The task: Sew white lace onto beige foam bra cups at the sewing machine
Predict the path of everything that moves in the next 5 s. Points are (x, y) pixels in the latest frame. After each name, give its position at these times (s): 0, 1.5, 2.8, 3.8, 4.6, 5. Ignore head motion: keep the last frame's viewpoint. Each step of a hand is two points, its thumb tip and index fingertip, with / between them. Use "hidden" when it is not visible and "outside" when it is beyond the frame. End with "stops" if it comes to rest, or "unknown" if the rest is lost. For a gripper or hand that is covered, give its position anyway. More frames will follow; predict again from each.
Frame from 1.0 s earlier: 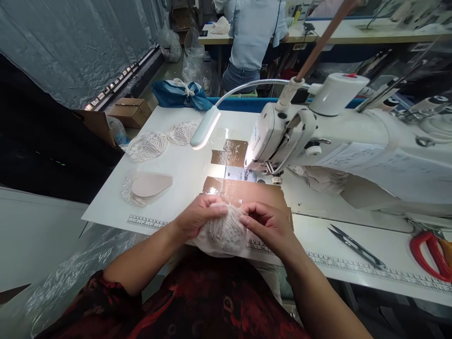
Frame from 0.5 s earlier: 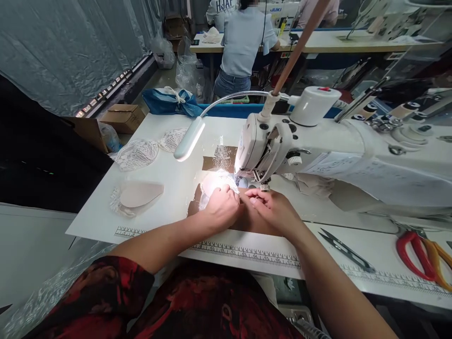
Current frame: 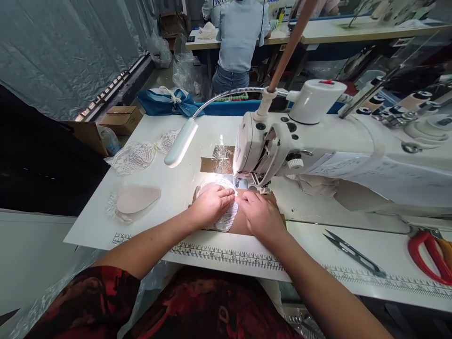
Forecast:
beige foam bra cup with white lace: (220, 207) (207, 187) (159, 186) stops
beige foam bra cup with white lace: (134, 202) (134, 202) (282, 216) (227, 253) (223, 244) (222, 243)
left hand: (233, 202)/(236, 198) (211, 201)/(210, 181) (191, 229)/(189, 196) (195, 259)/(198, 248) (203, 256)/(211, 242) (186, 237)/(201, 226)
right hand: (247, 205)/(238, 203) (244, 200)/(235, 193) (237, 249)/(232, 245) (222, 254)/(226, 232) (228, 243)/(228, 246) (223, 246)/(230, 247)

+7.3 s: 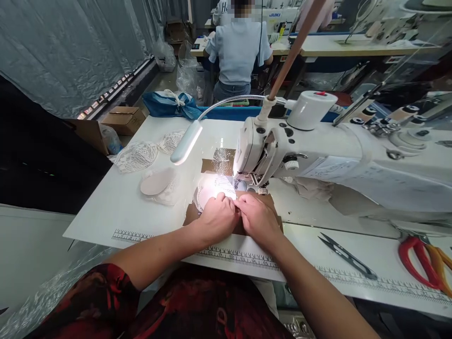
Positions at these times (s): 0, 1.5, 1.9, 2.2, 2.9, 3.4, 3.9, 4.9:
beige foam bra cup with white lace: (214, 195) (216, 184) (221, 218) (221, 220) (216, 208) (215, 200) stops
left hand: (234, 210)/(228, 212) (225, 189)/(232, 181) (220, 217)/(234, 217) (227, 209)/(234, 201) (226, 199)/(235, 189) (227, 206)/(225, 203) (222, 204)/(222, 206) (224, 212)/(234, 211)
right hand: (243, 209)/(233, 208) (245, 204)/(234, 196) (245, 202)/(237, 198) (245, 205)/(234, 196) (245, 200)/(236, 193) (250, 203)/(240, 197) (245, 213)/(234, 214) (248, 212)/(236, 213)

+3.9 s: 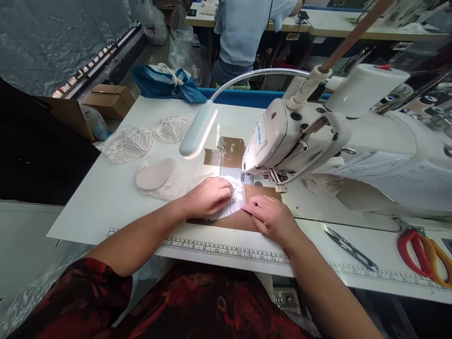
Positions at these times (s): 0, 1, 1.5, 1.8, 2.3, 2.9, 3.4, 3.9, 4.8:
beige foam bra cup with white lace: (220, 197) (219, 194) (220, 195) (218, 194) (220, 185) (218, 174) (218, 171) (218, 171) (220, 196)
left hand: (230, 200)/(230, 202) (232, 208)/(241, 207) (231, 206)/(243, 200) (227, 204)/(240, 197) (228, 194)/(240, 188) (233, 187)/(244, 186) (229, 181)/(242, 178) (230, 182)/(242, 178) (233, 194)/(235, 192)
right hand: (253, 209)/(241, 209) (257, 209)/(245, 208) (254, 209)/(243, 208) (253, 209)/(242, 208) (252, 203)/(242, 200) (253, 196)/(242, 191) (255, 195)/(241, 186) (254, 195)/(242, 186) (255, 194)/(244, 190)

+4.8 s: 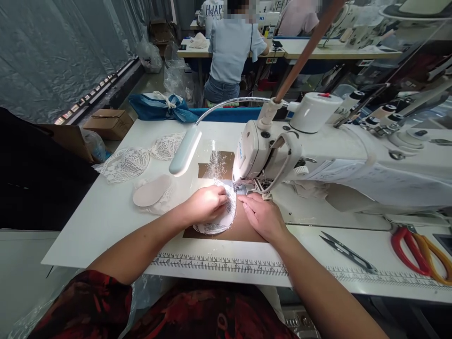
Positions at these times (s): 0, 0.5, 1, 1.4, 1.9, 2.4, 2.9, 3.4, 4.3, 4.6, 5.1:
beige foam bra cup with white lace: (215, 208) (217, 211) (216, 207) (216, 200) (216, 192) (215, 189) stops
left hand: (227, 206)/(229, 203) (227, 208)/(234, 202) (224, 206)/(235, 198) (227, 200)/(236, 199) (230, 199)/(236, 193) (227, 207)/(234, 200) (229, 205)/(236, 200) (228, 206)/(235, 199) (229, 202)/(226, 204) (231, 203)/(229, 204) (230, 202)/(230, 200)

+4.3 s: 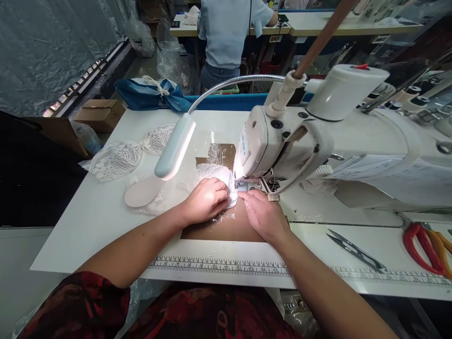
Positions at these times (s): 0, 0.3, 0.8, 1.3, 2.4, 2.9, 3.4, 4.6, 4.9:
beige foam bra cup with white lace: (146, 193) (146, 193) (146, 193) (146, 193) (146, 193) (124, 204) (220, 238) (218, 212) (217, 207)
beige foam bra cup with white lace: (215, 186) (215, 185) (214, 184) (214, 184) (207, 169) (200, 163) stops
left hand: (229, 201)/(226, 202) (231, 201)/(229, 202) (230, 201)/(231, 197) (230, 209)/(234, 207) (216, 181)/(220, 171) (121, 204)/(112, 212) (215, 218)/(215, 214) (228, 207)/(234, 189) (224, 209)/(235, 199)
right hand: (248, 201)/(238, 194) (246, 202)/(235, 196) (248, 202)/(235, 193) (249, 206)/(235, 201) (243, 203)/(235, 195) (244, 203)/(235, 196) (248, 207)/(240, 207) (242, 204)/(236, 195) (247, 199)/(239, 195)

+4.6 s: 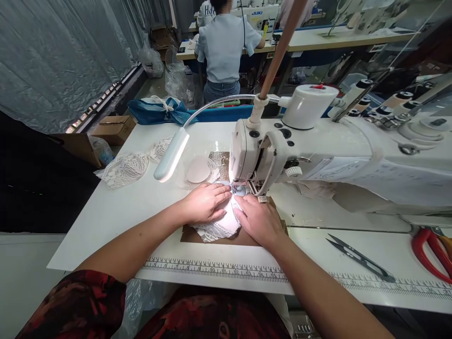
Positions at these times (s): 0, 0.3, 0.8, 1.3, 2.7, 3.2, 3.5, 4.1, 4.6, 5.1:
beige foam bra cup with white lace: (216, 217) (215, 211) (214, 212) (216, 214) (215, 209) (213, 205) (215, 204) (214, 202) (215, 199) (213, 193)
left hand: (225, 212)/(231, 194) (221, 213)/(232, 204) (226, 219)/(232, 207) (228, 220)/(235, 203) (227, 218)/(234, 206) (225, 213)/(231, 198) (227, 211)/(235, 202) (226, 209)/(235, 200) (225, 203)/(235, 196) (225, 206)/(231, 191)
right hand: (239, 208)/(234, 200) (243, 204)/(236, 199) (245, 206)/(236, 201) (244, 207)/(233, 199) (246, 208)/(235, 204) (246, 207)/(233, 199) (247, 203)/(237, 197) (243, 204)/(234, 198) stops

